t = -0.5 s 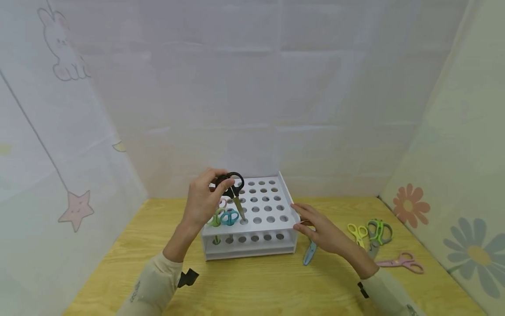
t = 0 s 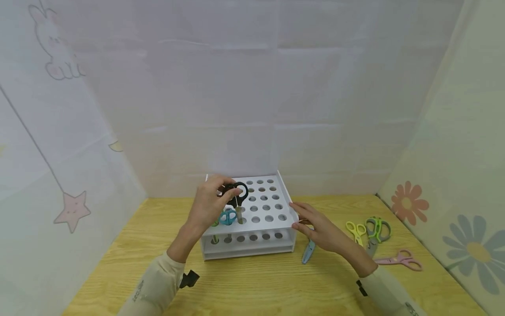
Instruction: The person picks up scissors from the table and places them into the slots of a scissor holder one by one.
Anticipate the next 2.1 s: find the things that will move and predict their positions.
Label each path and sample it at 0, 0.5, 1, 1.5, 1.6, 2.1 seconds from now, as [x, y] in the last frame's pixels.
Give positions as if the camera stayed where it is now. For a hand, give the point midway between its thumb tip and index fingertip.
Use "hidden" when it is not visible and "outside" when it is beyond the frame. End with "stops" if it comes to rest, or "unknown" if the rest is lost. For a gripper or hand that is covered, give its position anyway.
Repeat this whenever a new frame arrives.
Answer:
black-handled scissors: [238, 203] [240, 208] [241, 213] stops
left hand: [243, 190] [246, 198] [249, 204] [249, 206] [249, 206] [238, 189]
right hand: [298, 216] [298, 216] [298, 216] [298, 216] [298, 216] [306, 210]

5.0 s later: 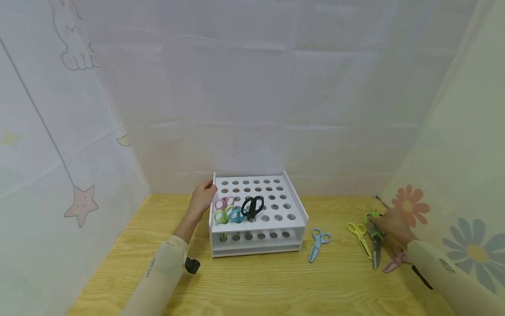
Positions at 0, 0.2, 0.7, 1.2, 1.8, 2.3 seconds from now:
large green and gray scissors: [376, 237] [375, 232] [367, 219] [343, 203] [314, 182] [300, 185]
right hand: [384, 224] [382, 218] [371, 200] [351, 183] [332, 168] [312, 172]

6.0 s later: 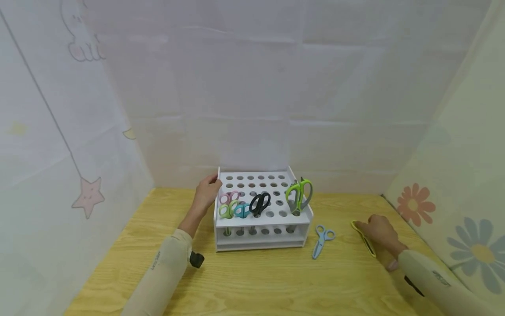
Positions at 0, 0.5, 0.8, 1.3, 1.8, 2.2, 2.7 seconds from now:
small yellow scissors: [364, 237] [364, 238] [364, 235] [358, 228] [349, 216] [334, 208] [301, 200]
right hand: [369, 229] [369, 229] [366, 224] [359, 214] [350, 202] [338, 196] [312, 193]

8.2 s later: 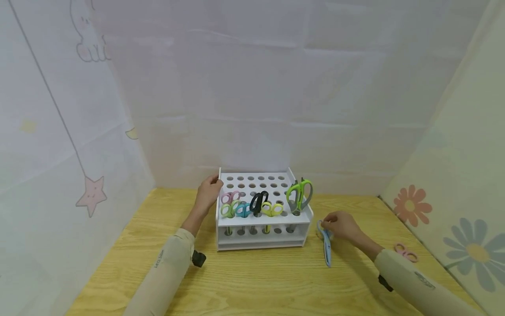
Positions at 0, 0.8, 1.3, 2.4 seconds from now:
small light blue scissors: [326, 241] [329, 204] [325, 184] [291, 181]
right hand: [328, 226] [336, 193] [343, 173] [306, 169]

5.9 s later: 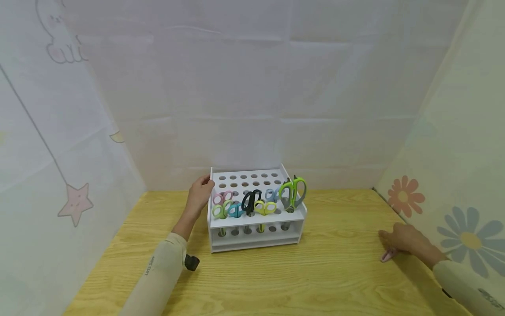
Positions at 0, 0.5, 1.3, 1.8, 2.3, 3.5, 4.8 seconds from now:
small pink scissors: [390, 254] [393, 254] [381, 238] [367, 221] [347, 207] [307, 165] [283, 174]
right hand: [394, 236] [397, 239] [377, 219] [366, 205] [350, 192] [319, 158] [289, 169]

